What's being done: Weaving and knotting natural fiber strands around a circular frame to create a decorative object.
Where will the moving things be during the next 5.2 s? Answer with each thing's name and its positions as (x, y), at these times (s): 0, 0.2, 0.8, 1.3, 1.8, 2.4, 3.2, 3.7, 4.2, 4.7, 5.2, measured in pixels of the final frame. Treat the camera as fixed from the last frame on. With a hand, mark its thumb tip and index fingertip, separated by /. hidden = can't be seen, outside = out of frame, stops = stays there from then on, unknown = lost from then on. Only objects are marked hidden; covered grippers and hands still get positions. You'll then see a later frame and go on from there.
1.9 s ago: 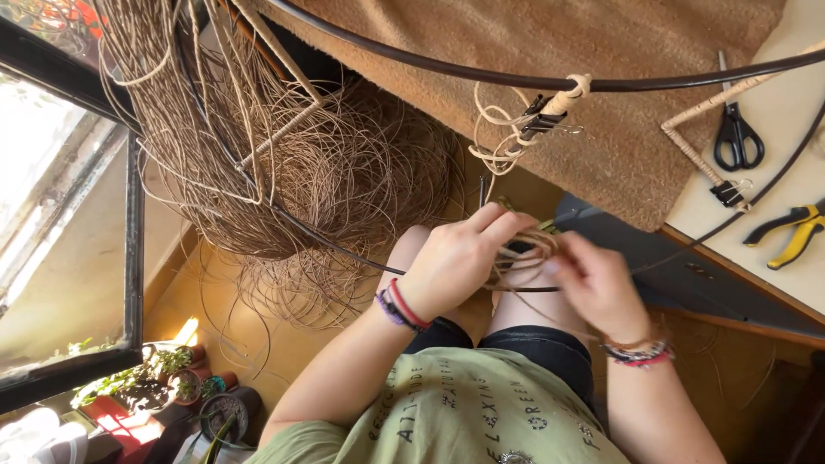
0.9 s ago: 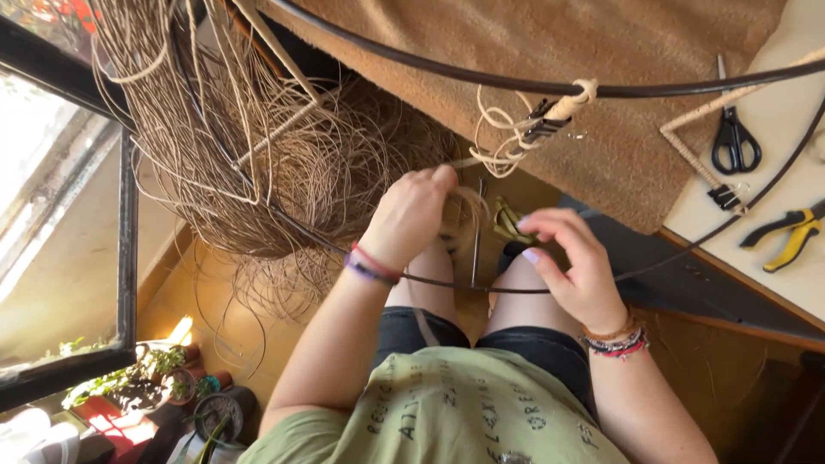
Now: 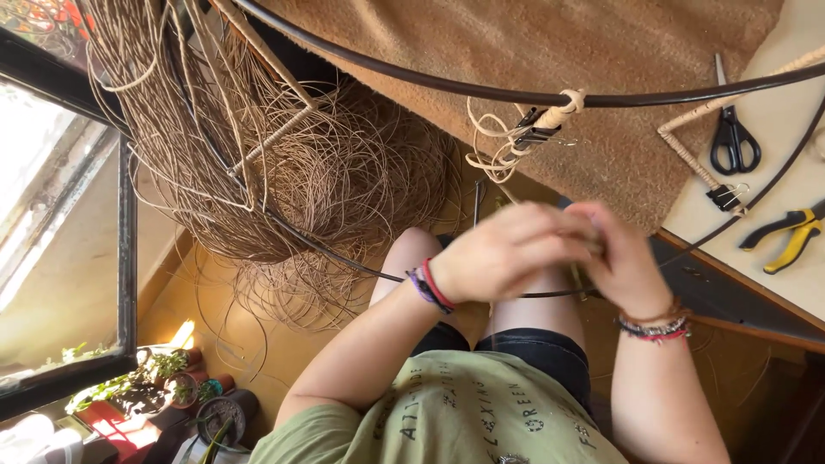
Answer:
long beige fiber strand: (574, 245) (576, 150) (450, 162) (550, 247) (527, 117) (445, 213) (526, 117) (460, 170) (531, 310) (565, 159) (467, 114)
left hand: (545, 250)/(591, 249) (426, 149)/(437, 142) (417, 139)/(413, 131) (557, 260)/(537, 263) (440, 107)/(442, 99) (426, 256)/(434, 225) (408, 117)/(429, 138) (453, 137)/(454, 110) (507, 298)/(521, 314) (460, 164)/(476, 158) (448, 123)/(409, 81)
right hand: (571, 246)/(567, 207) (617, 149)/(628, 145) (502, 139)/(509, 73) (541, 282)/(568, 193) (577, 99)/(564, 76) (568, 163)/(562, 125) (598, 111)/(606, 109) (464, 137)/(470, 107) (566, 269)/(549, 209) (551, 156)/(567, 142) (520, 119)/(474, 97)

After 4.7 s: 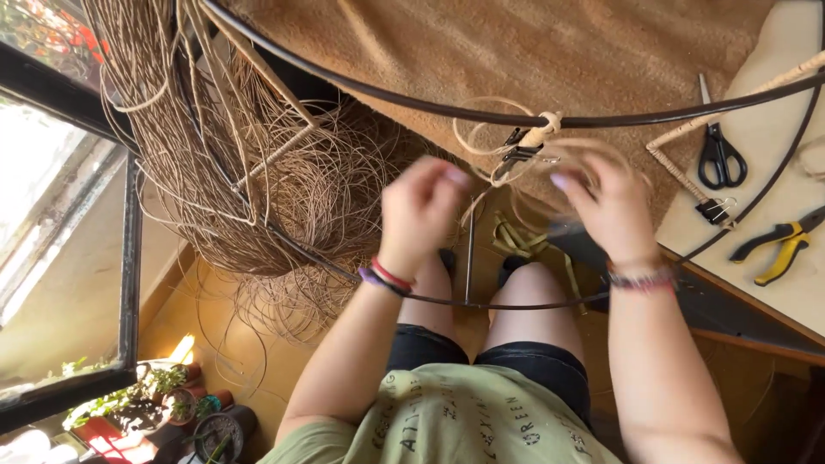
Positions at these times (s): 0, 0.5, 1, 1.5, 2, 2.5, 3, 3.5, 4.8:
long beige fiber strand: (561, 180) (465, 136) (486, 257) (544, 226) (546, 241) (627, 190) (455, 144) (407, 239) (523, 236)
left hand: (458, 186)/(473, 180) (446, 146)/(409, 105) (463, 263)/(487, 262) (461, 235)/(470, 229) (472, 182)/(484, 168) (445, 195)/(465, 185) (460, 127)/(425, 80) (398, 240)/(411, 244) (540, 263)/(541, 229)
right hand: (547, 178)/(563, 164) (516, 141)/(472, 120) (541, 291)/(538, 209) (597, 211)/(588, 199) (552, 230)/(546, 231) (661, 188)/(661, 191) (470, 146)/(462, 123) (537, 230)/(525, 197) (523, 245)/(515, 234)

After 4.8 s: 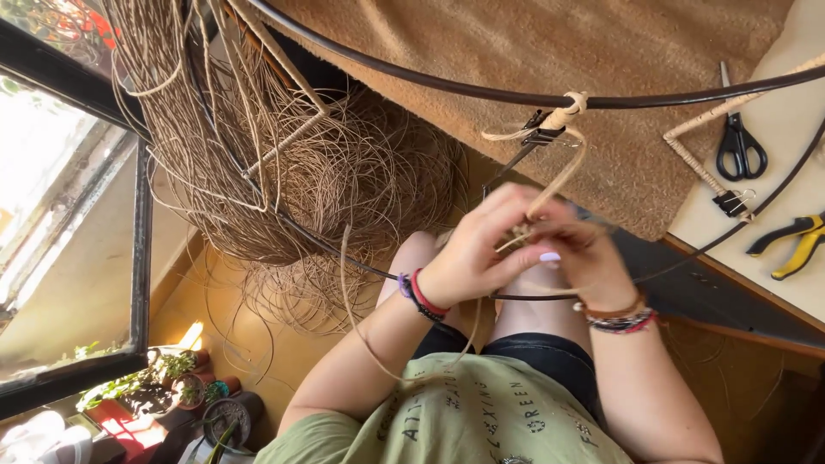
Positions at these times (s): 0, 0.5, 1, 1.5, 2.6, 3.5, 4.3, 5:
long beige fiber strand: (535, 226) (614, 186) (589, 185) (599, 227) (370, 129) (509, 154) (581, 140) (566, 223)
large black binder clip: (541, 129) (541, 129) (541, 129) (541, 129) (541, 129) (770, 84) (801, 77) (801, 77)
left hand: (554, 252)/(555, 217) (493, 222)/(475, 170) (513, 232)/(479, 199) (555, 226)/(556, 215) (507, 164)/(493, 104) (494, 168)/(495, 159) (546, 184)/(535, 105) (557, 295)/(567, 263)
right hand: (534, 235)/(525, 223) (679, 198)/(674, 222) (635, 201)/(632, 209) (548, 255)/(554, 207) (499, 67)/(512, 23) (760, 131)/(747, 107) (619, 144)/(623, 134) (573, 198)/(528, 166)

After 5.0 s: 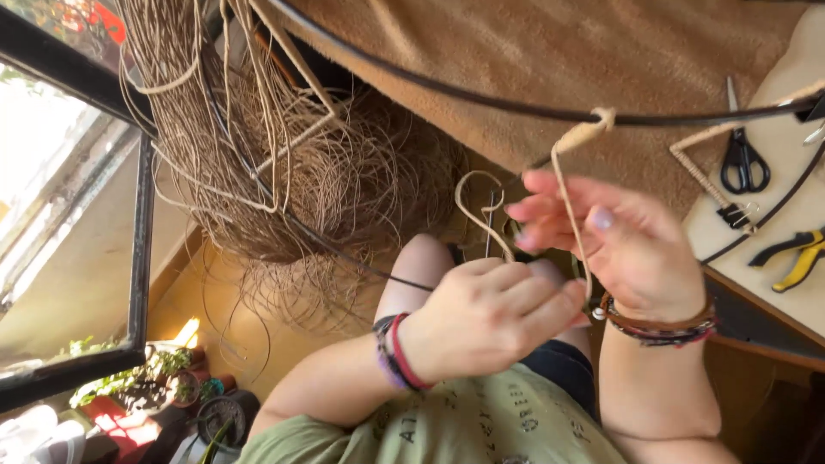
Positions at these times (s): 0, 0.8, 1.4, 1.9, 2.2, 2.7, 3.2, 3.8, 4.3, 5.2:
long beige fiber strand: (576, 238) (572, 242) (569, 340) (565, 327) (576, 307) (451, 182) (479, 213) (586, 238) (542, 152) (520, 252)
left hand: (565, 310)/(577, 278) (483, 193)/(468, 194) (417, 248)/(439, 283) (515, 266)/(522, 290) (453, 149)/(512, 156) (295, 126)/(256, 91) (395, 170)/(328, 124) (523, 229)/(507, 216) (536, 166)/(535, 150) (461, 201)/(463, 157)
right hand: (583, 213)/(539, 180) (570, 188)/(556, 162) (565, 185)/(543, 167) (556, 188)/(527, 175) (561, 187)/(536, 188) (560, 188)/(532, 191) (569, 189)/(545, 179) (605, 165)/(603, 159) (550, 110)/(545, 100) (578, 178)/(558, 169)

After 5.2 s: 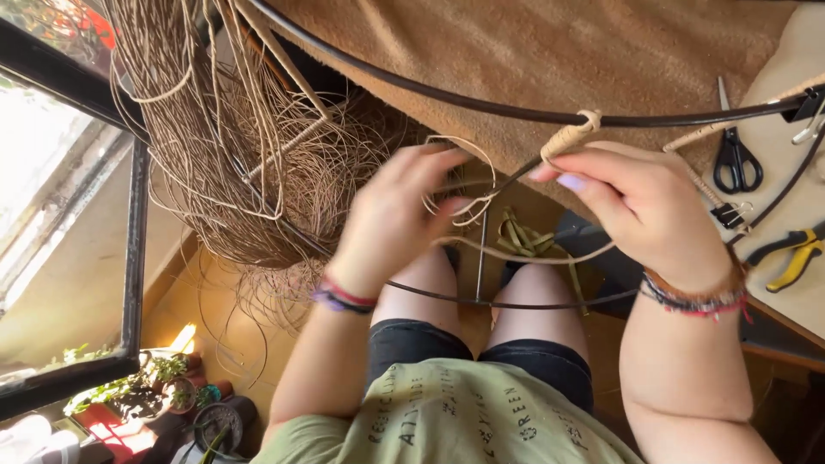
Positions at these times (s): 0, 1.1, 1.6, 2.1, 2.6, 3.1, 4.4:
long beige fiber strand: (516, 251) (514, 203) (482, 225) (519, 304) (528, 293) (480, 208) (499, 214)
left hand: (456, 201)/(457, 157) (552, 294)/(572, 272) (415, 219)/(394, 155) (439, 178)/(459, 183) (481, 183)/(478, 187) (409, 208)/(404, 216) (529, 333)/(501, 328)
right hand: (572, 177)/(552, 169) (568, 209)/(530, 173) (563, 179)/(538, 175) (557, 181)/(537, 176) (553, 181)/(532, 175) (549, 180)/(529, 176) (568, 203)/(542, 168)

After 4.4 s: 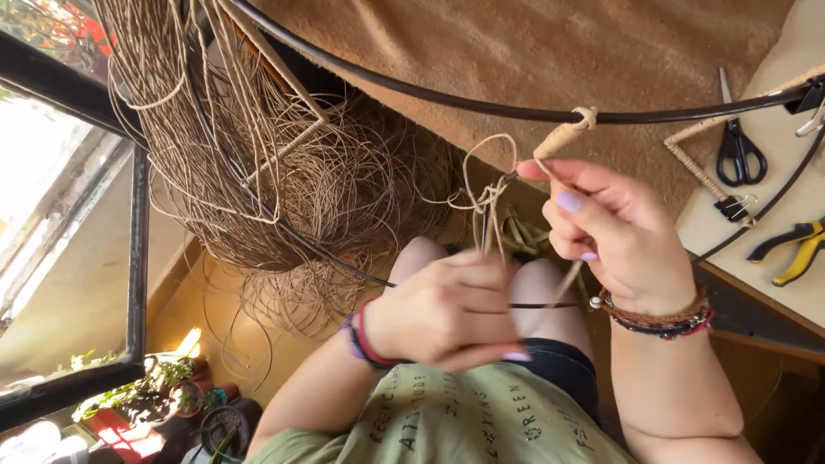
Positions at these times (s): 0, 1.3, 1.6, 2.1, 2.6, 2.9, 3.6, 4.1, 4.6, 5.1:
long beige fiber strand: (492, 213) (496, 181) (510, 201) (493, 216) (493, 208) (538, 199) (511, 216) (517, 191) (502, 187) (506, 199)
left hand: (524, 332)/(497, 328) (523, 166)/(547, 129) (523, 270)/(534, 259) (502, 312)/(500, 310) (412, 225)/(425, 211) (523, 185)/(527, 126) (558, 330)/(566, 308) (492, 209)/(492, 177) (511, 199)/(518, 136) (520, 247)/(507, 250)
right hand: (562, 200)/(535, 166) (514, 120)/(521, 123) (561, 182)/(551, 174) (579, 175)/(545, 170) (572, 177)/(552, 161) (595, 156)/(600, 144) (559, 219)/(522, 180) (558, 195)/(550, 180) (570, 143)/(574, 140) (549, 176)/(537, 161)

